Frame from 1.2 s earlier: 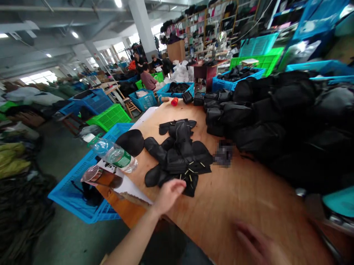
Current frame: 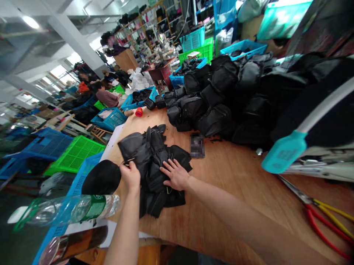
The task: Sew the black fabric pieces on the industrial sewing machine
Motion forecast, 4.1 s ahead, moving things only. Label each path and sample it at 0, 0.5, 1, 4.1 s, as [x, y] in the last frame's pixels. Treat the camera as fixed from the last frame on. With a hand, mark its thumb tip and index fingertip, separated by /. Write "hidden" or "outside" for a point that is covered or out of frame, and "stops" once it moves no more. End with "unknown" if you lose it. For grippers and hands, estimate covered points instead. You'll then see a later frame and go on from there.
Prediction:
black fabric piece with zipper: [138, 151] [27, 107] [213, 212] [281, 255]
left hand: [130, 159]/[129, 159] [9, 103]/outside [186, 175]/[182, 166] [271, 248]/[265, 248]
right hand: [162, 183]/[159, 167] [163, 182]/[162, 164] outside [282, 244]/[285, 250]

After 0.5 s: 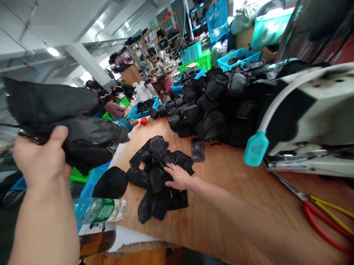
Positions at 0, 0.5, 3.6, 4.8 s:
black fabric piece with zipper: [64, 125] [205, 203] [274, 245] [280, 234]
left hand: [57, 123]/[46, 121] [182, 173]/[180, 167] [264, 239]/[261, 242] [278, 208]/[272, 210]
right hand: [166, 185]/[164, 168] outside/[223, 256] [274, 235]/[276, 240] [289, 223]/[282, 214]

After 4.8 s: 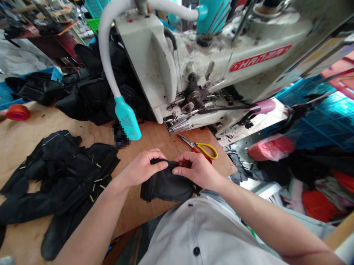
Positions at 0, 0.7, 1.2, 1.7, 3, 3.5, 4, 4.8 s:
black fabric piece with zipper: [169, 183] [170, 160] [173, 149] [182, 153] [178, 154] [177, 150] [176, 148] [173, 146]
left hand: [168, 163]/[167, 167] [165, 142]/[166, 138] [170, 124]/[164, 115] [161, 121]/[156, 109] [166, 135]/[172, 134] [167, 132]/[170, 132] [166, 134]/[170, 130] [161, 146]/[167, 135]
right hand: [172, 172]/[173, 165] [172, 146]/[175, 154] [171, 130]/[174, 139] [172, 131]/[174, 137] [173, 139]/[173, 139] [171, 138]/[173, 138] [171, 136]/[171, 136] [173, 138]/[172, 139]

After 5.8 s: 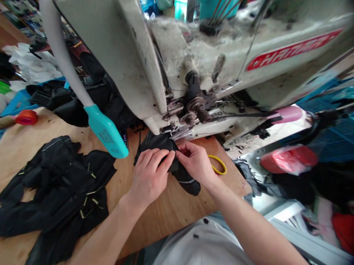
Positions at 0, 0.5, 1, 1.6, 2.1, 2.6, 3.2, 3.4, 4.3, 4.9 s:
red and yellow handled scissors: [216, 163] [216, 163] [216, 163] [216, 163] [216, 163] [216, 163] [197, 160] [204, 162] [197, 180] [194, 160]
black fabric piece with zipper: [169, 155] [170, 159] [172, 161] [170, 156] [174, 159] [168, 152] [168, 151] stops
left hand: [166, 163]/[175, 152] [160, 158]/[164, 146] [162, 156]/[164, 147] [166, 165]/[174, 154] [171, 158]/[176, 147] [165, 158]/[172, 151] [167, 157]/[175, 153] stops
right hand: [174, 153]/[176, 155] [167, 149]/[172, 154] [165, 154]/[172, 154] [175, 155]/[172, 158] [170, 157]/[172, 155] [173, 159]/[176, 159] [197, 160]/[194, 159] [215, 173]/[208, 162] [188, 191]/[197, 186] [191, 160]/[189, 157]

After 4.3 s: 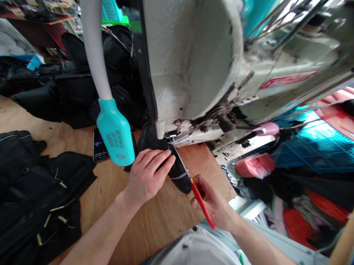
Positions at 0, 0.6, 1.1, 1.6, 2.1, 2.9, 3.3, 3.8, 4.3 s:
red and yellow handled scissors: [195, 188] [193, 167] [206, 166] stops
black fabric piece with zipper: [165, 153] [167, 154] [171, 156] [169, 155] [171, 157] [172, 156] [173, 156] [169, 157] [168, 154]
left hand: [166, 163]/[176, 158] [164, 163]/[173, 159] [163, 163]/[173, 159] [164, 166]/[174, 159] [163, 161]/[174, 156] [166, 159]/[175, 158] [168, 160]/[177, 159] [170, 156]/[173, 155] [167, 148]/[171, 148]
right hand: [185, 199]/[192, 194] [190, 167]/[186, 163] [176, 169]/[172, 165] [175, 169]/[171, 165] [175, 169]/[171, 166] [175, 169]/[171, 166] [176, 169]/[172, 166] [173, 164]/[171, 160] [170, 155]/[168, 153]

